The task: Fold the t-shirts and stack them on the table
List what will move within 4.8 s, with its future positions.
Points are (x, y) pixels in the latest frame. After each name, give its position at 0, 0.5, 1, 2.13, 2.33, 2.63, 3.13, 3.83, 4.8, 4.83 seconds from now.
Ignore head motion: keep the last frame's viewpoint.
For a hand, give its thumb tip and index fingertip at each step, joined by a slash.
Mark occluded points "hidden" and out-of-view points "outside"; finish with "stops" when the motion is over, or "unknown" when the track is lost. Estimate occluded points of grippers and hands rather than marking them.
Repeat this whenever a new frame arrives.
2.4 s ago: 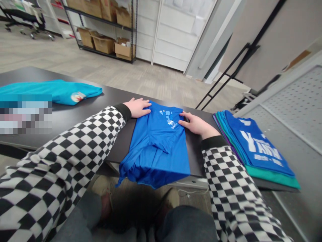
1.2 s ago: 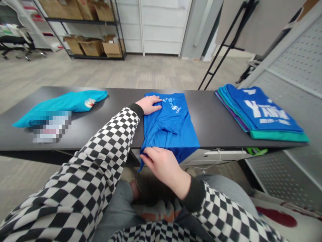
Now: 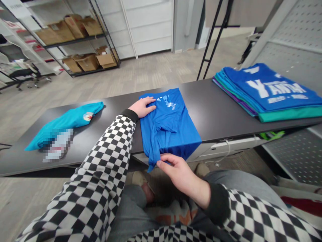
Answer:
left hand: (156, 107)/(156, 100) (156, 107)/(157, 100) (156, 107)/(156, 100) (164, 108)/(165, 110) (162, 102)/(164, 104) (170, 122)/(173, 106) (173, 121)/(180, 119) (180, 124)/(183, 112) (160, 102)/(164, 94) (156, 100)/(160, 92)
right hand: (156, 161)/(156, 163) (170, 154)/(170, 160) (157, 166)/(170, 169) (163, 152)/(168, 165) (163, 153)/(169, 166) (163, 152)/(167, 164) (161, 154)/(169, 165) (162, 155)/(169, 165) (174, 162)/(178, 163) (174, 162)/(178, 163)

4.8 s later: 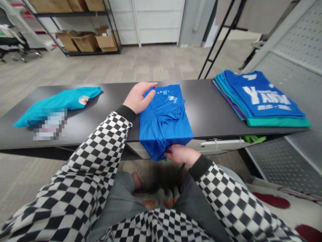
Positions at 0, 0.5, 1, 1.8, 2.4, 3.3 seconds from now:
royal blue Yantai marathon t-shirt: (165, 122) (163, 122) (164, 124) (164, 135) (162, 161) (163, 158)
left hand: (156, 93)/(160, 85) (134, 156)/(140, 155) (154, 156)/(150, 156) (160, 181)/(159, 177) (145, 231)/(150, 199) outside/(150, 225)
right hand: (165, 154)/(168, 155) (174, 152)/(178, 157) (175, 152)/(175, 149) unknown

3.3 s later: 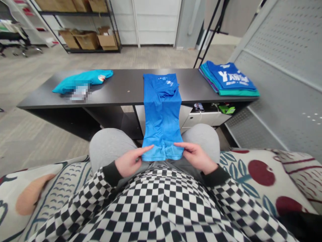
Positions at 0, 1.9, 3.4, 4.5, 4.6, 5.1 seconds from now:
royal blue Yantai marathon t-shirt: (162, 114) (162, 95) (162, 93) (166, 114) (164, 123) (167, 98)
left hand: (142, 163)/(154, 147) (141, 76)/(140, 72) (146, 112)/(149, 108) (134, 107)/(145, 90) (136, 96)/(146, 80) (153, 75)/(155, 73)
right hand: (180, 153)/(173, 145) (181, 77)/(184, 75) (178, 107)/(177, 108) (216, 87)/(205, 86) (215, 78)/(204, 78) (180, 71)/(179, 71)

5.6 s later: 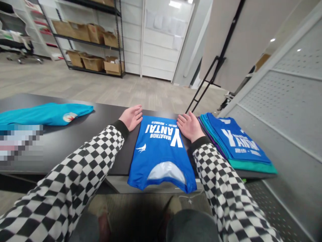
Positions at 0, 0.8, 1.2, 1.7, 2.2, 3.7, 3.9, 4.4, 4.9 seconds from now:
royal blue Yantai marathon t-shirt: (161, 149) (157, 150) (155, 151) (164, 144) (162, 158) outside (224, 218) (272, 98) (239, 139)
left hand: (142, 109)/(145, 106) (142, 123)/(144, 126) (136, 119)/(139, 121) (142, 131)/(145, 132) (136, 195)/(147, 195) (207, 209)/(182, 185) (229, 106)/(202, 107) (266, 94)/(256, 95) (238, 157)/(233, 156)
right hand: (188, 112)/(183, 113) (157, 133)/(160, 126) (145, 157)/(145, 139) (162, 170)/(162, 150) (200, 176)/(197, 161) outside/(302, 221) (314, 132)/(294, 131) (319, 98)/(312, 96) (272, 161)/(261, 157)

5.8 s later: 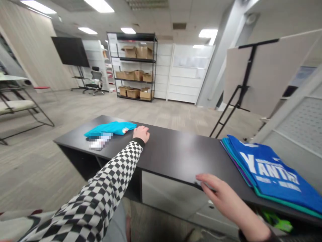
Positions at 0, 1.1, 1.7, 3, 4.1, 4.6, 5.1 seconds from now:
turquoise printed t-shirt: (112, 128) (176, 154) (175, 157) (159, 147) (153, 190) (150, 194) (158, 193)
left hand: (147, 133)/(149, 130) (163, 146)/(162, 138) (163, 153)/(165, 149) (137, 154)/(130, 143) (157, 167)/(158, 166) (153, 170)/(154, 167) (157, 179)/(158, 180)

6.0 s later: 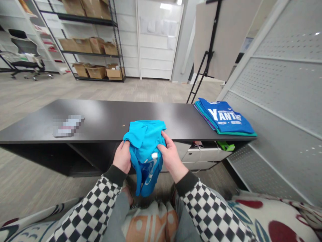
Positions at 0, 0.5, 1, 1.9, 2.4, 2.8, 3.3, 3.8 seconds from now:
turquoise printed t-shirt: (146, 152) (149, 146) (148, 144) (140, 142) (146, 143) (149, 142) (151, 144) (152, 142)
left hand: (132, 137)/(134, 136) (116, 134)/(118, 136) (113, 131)/(118, 126) unknown
right hand: (157, 145)/(161, 132) (171, 137)/(176, 127) (173, 133)/(176, 128) (167, 134)/(167, 134) (190, 131)/(190, 128) (194, 130)/(191, 126) (173, 133)/(174, 131) (186, 131)/(185, 126)

